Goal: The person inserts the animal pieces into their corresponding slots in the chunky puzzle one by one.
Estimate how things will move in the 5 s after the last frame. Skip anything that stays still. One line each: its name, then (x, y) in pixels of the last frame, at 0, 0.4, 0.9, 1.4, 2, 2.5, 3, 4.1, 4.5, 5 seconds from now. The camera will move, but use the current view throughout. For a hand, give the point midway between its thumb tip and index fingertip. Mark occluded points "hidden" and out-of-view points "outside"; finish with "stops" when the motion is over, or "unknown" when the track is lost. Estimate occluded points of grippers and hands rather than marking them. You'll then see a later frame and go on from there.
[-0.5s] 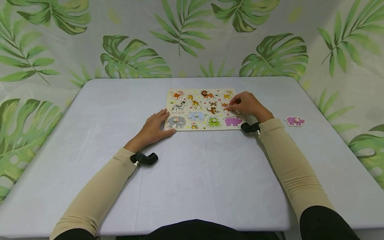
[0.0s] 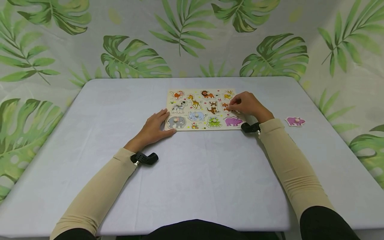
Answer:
right hand: (231, 108) (231, 108) (231, 108) (231, 107) (232, 105) (238, 103) (249, 104) (266, 104) (274, 104) (286, 107)

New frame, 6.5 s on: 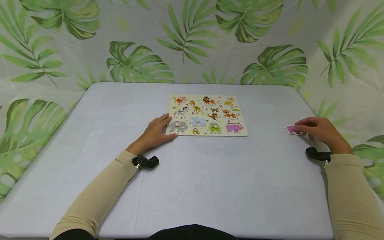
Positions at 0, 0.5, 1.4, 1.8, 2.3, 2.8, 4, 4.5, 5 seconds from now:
purple hippo puzzle piece: (295, 130) (295, 130) (295, 130) (295, 130) (293, 129) (292, 128) (282, 119) (274, 113) (267, 109)
right hand: (297, 126) (298, 127) (297, 129) (297, 128) (296, 128) (294, 127) (284, 118) (276, 112) (268, 108)

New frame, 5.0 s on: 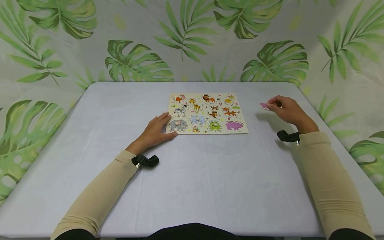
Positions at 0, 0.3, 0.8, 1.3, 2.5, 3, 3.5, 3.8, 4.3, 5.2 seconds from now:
purple hippo puzzle piece: (267, 107) (262, 104) (257, 103) (253, 105) (241, 114) (238, 119) (235, 122) (234, 123) stops
right hand: (269, 105) (265, 102) (259, 101) (255, 103) (244, 113) (241, 116) (238, 119) (237, 121) (236, 123) (236, 124)

